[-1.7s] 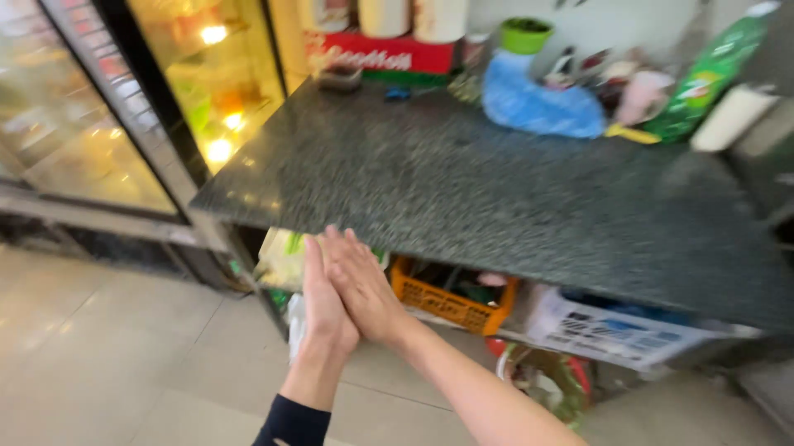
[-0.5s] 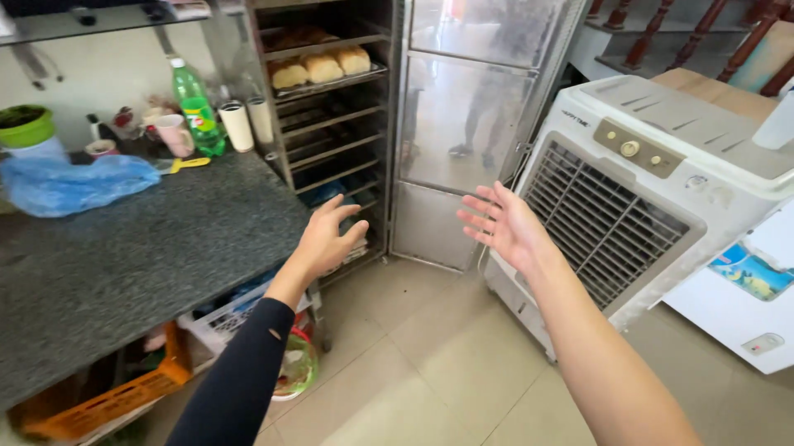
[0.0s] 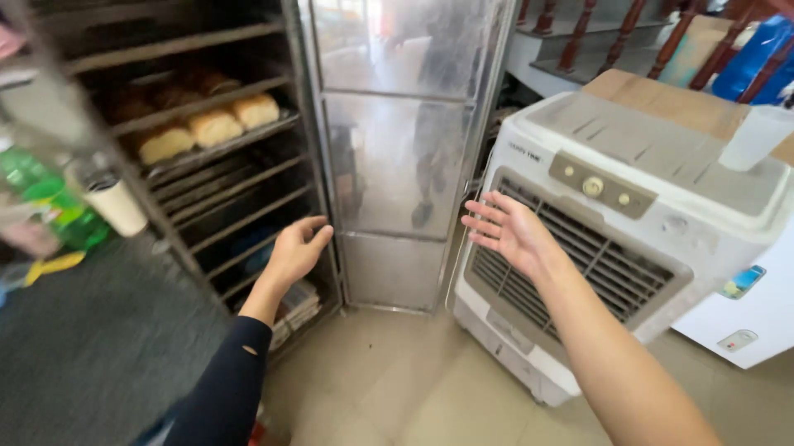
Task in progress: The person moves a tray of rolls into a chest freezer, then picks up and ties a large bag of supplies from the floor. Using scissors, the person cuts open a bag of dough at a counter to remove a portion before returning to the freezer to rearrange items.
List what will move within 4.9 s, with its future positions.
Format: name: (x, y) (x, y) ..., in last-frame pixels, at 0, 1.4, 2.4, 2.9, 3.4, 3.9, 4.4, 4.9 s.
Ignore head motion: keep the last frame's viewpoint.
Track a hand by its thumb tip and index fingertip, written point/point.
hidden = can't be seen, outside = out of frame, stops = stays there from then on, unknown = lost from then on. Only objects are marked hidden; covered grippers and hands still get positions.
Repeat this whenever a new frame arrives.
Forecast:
stainless steel cabinet door: (403, 149) (394, 130) (244, 131) (257, 133) (262, 128) (255, 180) (255, 180) hidden
left hand: (332, 225)/(324, 213) (425, 164)/(418, 166) (199, 228)/(190, 231) (171, 264)/(167, 274) (157, 246)/(167, 252) (208, 207)/(211, 224) (477, 193)/(468, 167) outside
right hand: (495, 189)/(482, 192) (450, 134)/(436, 147) (182, 188)/(236, 149) (156, 171)/(227, 151) (151, 174)/(228, 155) (235, 191)/(239, 206) (513, 149)/(462, 168) outside

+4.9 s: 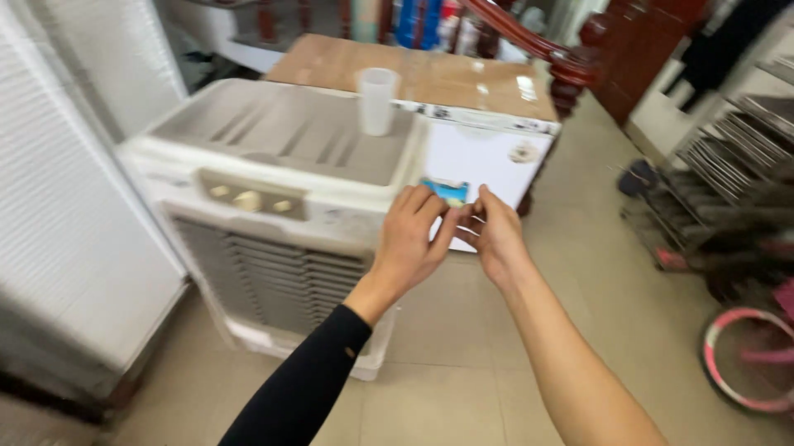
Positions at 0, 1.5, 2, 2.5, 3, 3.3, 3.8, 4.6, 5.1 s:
cardboard-covered freezer lid: (341, 64) (341, 64) (352, 75) (352, 48) outside outside outside stops
green plastic bag of dough: hidden hidden hidden hidden (327, 115) (327, 115) (327, 115) (325, 125) (321, 91)
left hand: (454, 212)/(446, 215) (368, 87)/(368, 90) (330, 103)/(336, 113) (322, 54)/(328, 64) (357, 10)/(354, 14) (346, 34)/(345, 38) (318, 93)/(312, 98) (324, 110)/(318, 112) (318, 69)/(311, 71)
right hand: (483, 188)/(475, 209) (458, 50)/(455, 56) (415, 52)/(413, 57) (409, 59)/(403, 73) outside/(427, 6) outside (355, 45)/(352, 51) (360, 57)/(356, 64) (369, 52)/(364, 57)

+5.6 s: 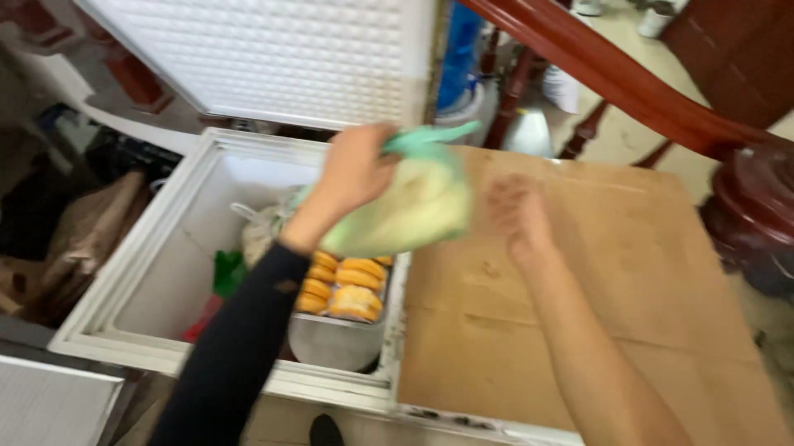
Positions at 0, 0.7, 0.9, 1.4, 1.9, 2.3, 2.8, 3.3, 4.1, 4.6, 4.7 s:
cardboard-covered freezer lid: (285, 56) (285, 56) (285, 56) (245, 30) (252, 234) (274, 262) (271, 249) (271, 249) (271, 249) hidden hidden
green plastic bag of dough: (403, 204) (545, 244) (545, 244) (545, 244) (545, 244) (545, 244) (545, 244) (529, 255) outside hidden hidden
left hand: (396, 157)/(395, 141) (409, 63)/(407, 26) outside outside (171, 324)/(176, 286) (227, 388)/(233, 358) (351, 286)/(344, 260) (417, 351)/(394, 326) unknown
right hand: (520, 180)/(502, 183) (482, 64)/(486, 39) outside (515, 34)/(505, 33) (453, 224)/(415, 234) (422, 272)/(406, 285) (523, 225)/(557, 216) (514, 241)/(518, 223) outside unknown

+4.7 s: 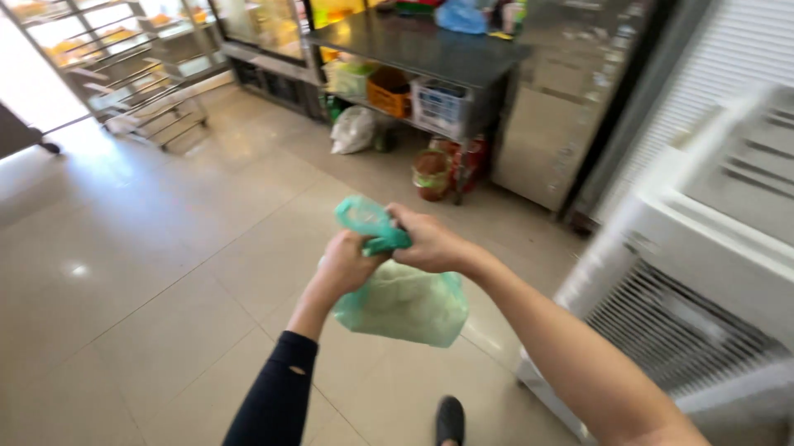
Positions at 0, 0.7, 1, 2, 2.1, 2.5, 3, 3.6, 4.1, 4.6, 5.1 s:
green plastic bag of dough: (402, 301) (311, 131) (316, 86) (338, 18) (340, 12) (343, 14) (343, 12) (346, 16) (347, 18) (344, 6) (342, 11)
left hand: (393, 254)/(386, 238) (296, 101)/(295, 96) (306, 64)/(306, 62) (334, 4)/(333, 2) outside (337, 7)/(336, 6) outside (343, 6)/(344, 6) (324, 7)/(323, 9) (344, 5)/outside (338, 9)/(332, 18)
right hand: (393, 252)/(389, 223) (314, 89)/(307, 78) (322, 57)/(317, 46) (342, 1)/outside outside (350, 11)/(351, 9) (349, 6)/(349, 11) (350, 2)/(350, 3) (369, 6)/(370, 8) outside (348, 9)/(352, 16)

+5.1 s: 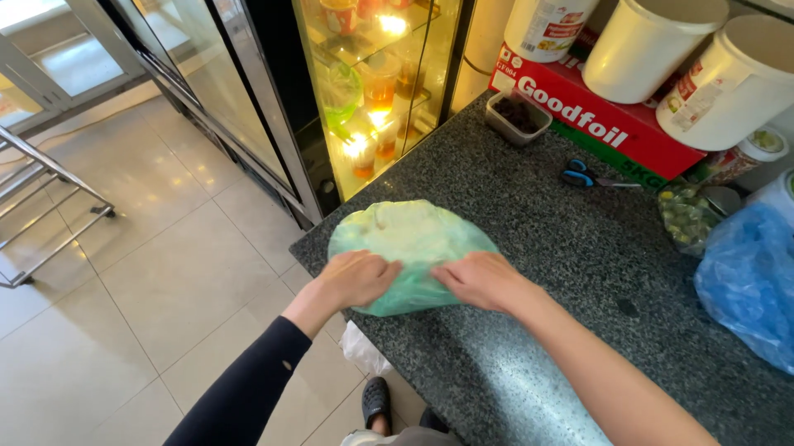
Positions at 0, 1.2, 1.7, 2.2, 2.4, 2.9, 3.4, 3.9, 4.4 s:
green plastic bag of dough: (409, 254) (408, 236) (400, 237) (404, 239) (401, 232) (395, 222) (395, 222) (395, 222) (406, 225)
small strip of dough: hidden hidden hidden (370, 229) (357, 209) (414, 227) (558, 265) (546, 283) (555, 292)
left hand: (399, 266)/(373, 292) (355, 245)/(369, 219) (344, 233)/(345, 230) (357, 226)/(369, 215) (344, 202)/(355, 194) (406, 207)/(409, 212) (536, 248)/(544, 230) (434, 212)/(437, 204) (399, 271)/(402, 262)
right hand: (432, 274)/(441, 279) (409, 243)/(397, 233) (394, 250)/(406, 253) (386, 252)/(405, 245) (384, 250)/(388, 233) (419, 219)/(410, 211) (569, 269)/(562, 258) (555, 278)/(573, 257) (411, 258)/(409, 253)

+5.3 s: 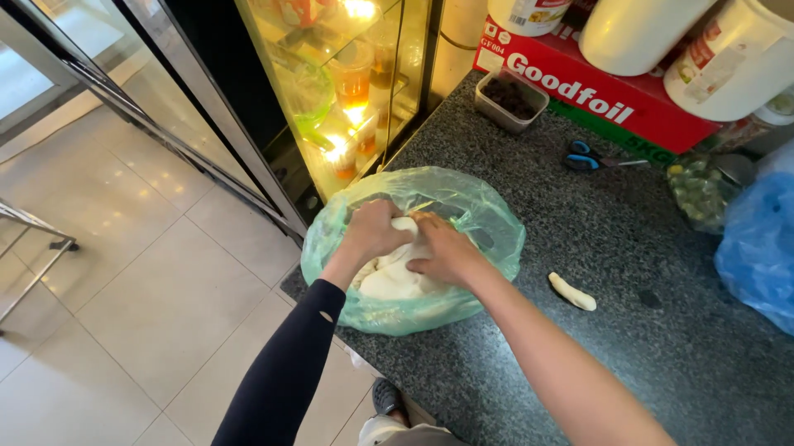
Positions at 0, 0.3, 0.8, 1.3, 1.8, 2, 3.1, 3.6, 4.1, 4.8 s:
green plastic bag of dough: (412, 250) (411, 253) (422, 245) (415, 230) (426, 247) (416, 240) (387, 215) (387, 215) (387, 215) (396, 218)
blue and black scissors: (597, 161) (597, 161) (597, 161) (597, 161) (597, 161) (597, 161) (598, 161) (573, 199) (540, 252) (328, 233)
left hand: (409, 234)/(401, 220) (410, 215)/(403, 221) (409, 194)/(404, 184) (435, 282)/(437, 256) (466, 307)/(468, 279) (438, 289)/(433, 256) (577, 171)/(584, 158) (553, 215)/(559, 199) (531, 287)/(523, 260) (334, 269)/(335, 238)
right hand: (411, 266)/(414, 212) (415, 272)/(425, 198) (420, 256)/(428, 184) (459, 265)/(454, 229) (471, 248)/(466, 234) (471, 242)/(466, 229) (635, 204)/(627, 199) (630, 234)/(621, 229) (619, 194)/(610, 189) (386, 219)/(384, 191)

